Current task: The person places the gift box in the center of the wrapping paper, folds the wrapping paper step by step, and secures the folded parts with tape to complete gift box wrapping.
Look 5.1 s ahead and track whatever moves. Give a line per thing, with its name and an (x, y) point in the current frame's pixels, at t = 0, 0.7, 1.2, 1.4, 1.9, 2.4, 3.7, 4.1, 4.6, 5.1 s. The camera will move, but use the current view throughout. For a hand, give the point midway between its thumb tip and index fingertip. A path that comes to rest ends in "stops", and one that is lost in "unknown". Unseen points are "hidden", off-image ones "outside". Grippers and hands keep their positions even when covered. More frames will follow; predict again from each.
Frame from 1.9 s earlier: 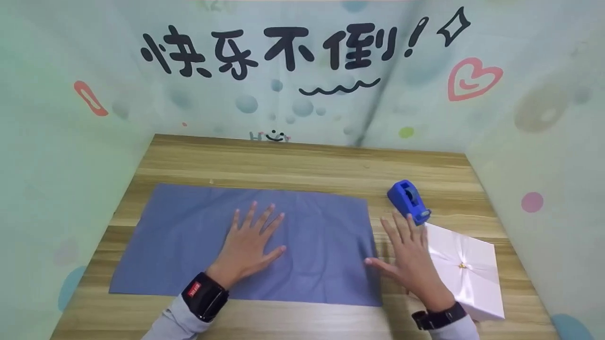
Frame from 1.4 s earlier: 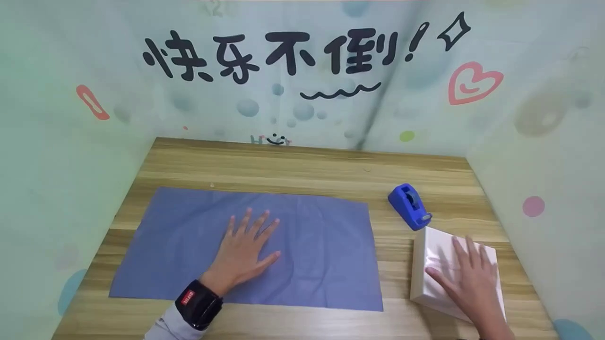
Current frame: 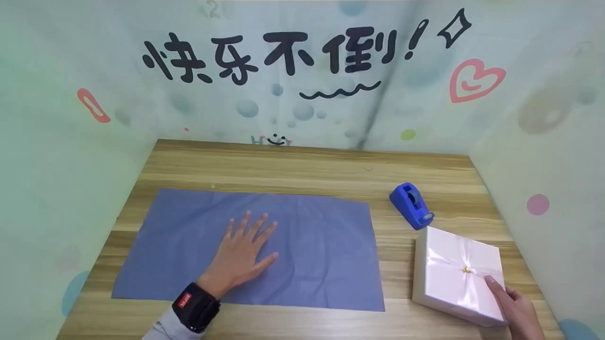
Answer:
white gift box with ribbon: (460, 274) (460, 273) (451, 271) (444, 265) (415, 257) (381, 251) (360, 246) (339, 238) (311, 228) (278, 224)
right hand: (494, 277) (485, 272) (481, 265) (475, 257) (445, 246) (412, 241) (393, 239) (391, 241) (395, 247) (396, 251)

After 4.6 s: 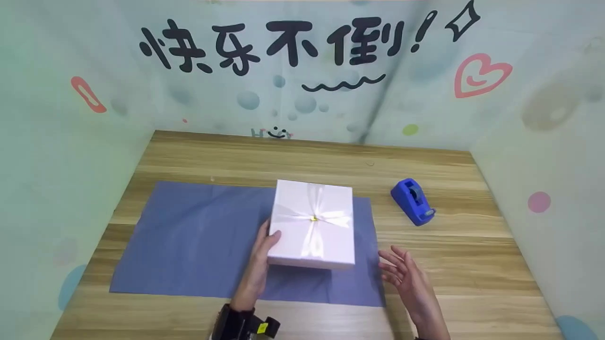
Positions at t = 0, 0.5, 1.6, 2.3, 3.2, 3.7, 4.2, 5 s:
white gift box with ribbon: (313, 223) (279, 219) (257, 221) hidden (264, 223) (293, 229) (325, 238) (335, 242)
blue wrapping paper: (255, 243) (255, 243) (255, 243) (255, 242) (263, 243) (292, 248) (323, 255) (333, 258)
left hand: (274, 217) (242, 214) (219, 219) unknown
right hand: (397, 243) (399, 247) (397, 242) (386, 236) (380, 226) (409, 226) (443, 230) (449, 220)

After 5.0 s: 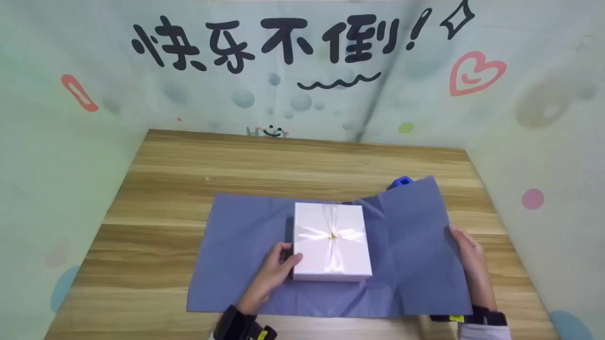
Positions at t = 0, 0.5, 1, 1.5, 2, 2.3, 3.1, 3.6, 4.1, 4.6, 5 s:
blue wrapping paper: (330, 256) (316, 255) (304, 255) (289, 256) stops
left hand: (296, 244) (295, 244) (295, 244) (294, 244) (298, 237) (300, 232) (299, 230) (291, 233) (217, 236) (200, 235) (206, 241)

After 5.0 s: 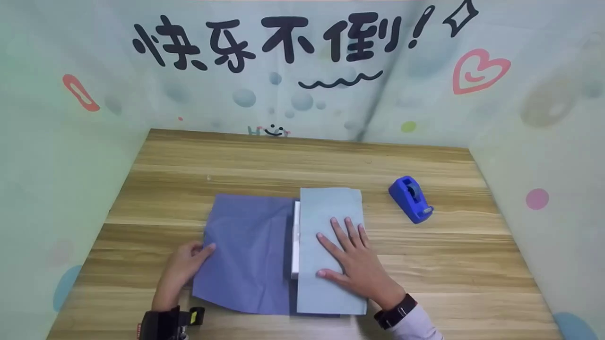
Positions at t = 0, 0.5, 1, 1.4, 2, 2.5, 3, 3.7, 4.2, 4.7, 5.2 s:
blue wrapping paper: (288, 252) (298, 248) (324, 248) (329, 246) (328, 248) (328, 249) (328, 248) hidden hidden hidden hidden
left hand: (207, 241) (232, 230) (293, 224) (332, 232) (337, 237) (331, 236) (337, 234) unknown
right hand: (317, 247) (317, 247) (318, 247) (328, 241) (355, 228) (354, 246) (357, 247) (389, 219) (423, 200) (420, 197) (431, 192)

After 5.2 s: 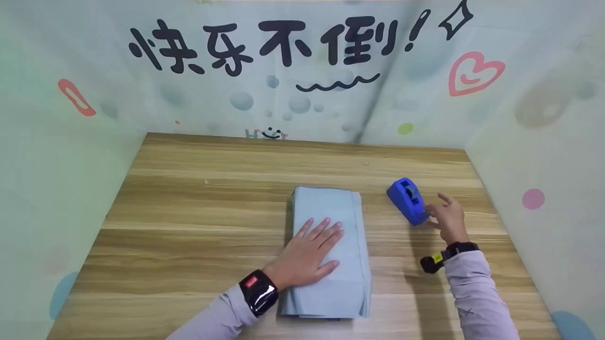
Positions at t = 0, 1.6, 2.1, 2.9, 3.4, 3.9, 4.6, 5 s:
piece of clear tape: hidden (427, 216) (429, 218) (361, 234) (357, 233) (356, 232) (357, 234) (356, 238)
right hand: (429, 193) (427, 210) (432, 212) (365, 217) (353, 221) (351, 221) (356, 223) (368, 227)

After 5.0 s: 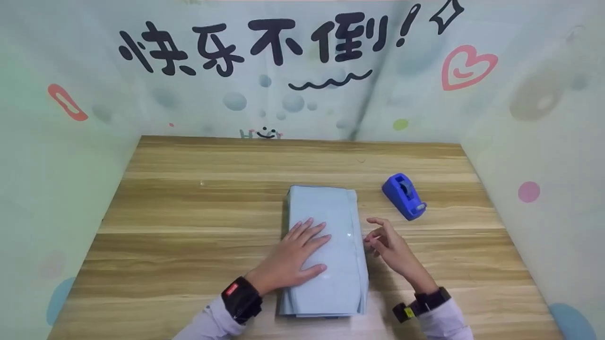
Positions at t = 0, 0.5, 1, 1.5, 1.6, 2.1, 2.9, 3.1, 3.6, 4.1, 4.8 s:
blue wrapping paper: (324, 250) (323, 249) (321, 228) (321, 220) stops
piece of clear tape: (353, 235) (352, 235) (347, 213) (346, 204) stops
left hand: (327, 244) (313, 254) (310, 230) (309, 220) unknown
right hand: (364, 224) (353, 253) (349, 226) (354, 238) (351, 241) (365, 246) (368, 248) (349, 231) (342, 228) (345, 226) (349, 227)

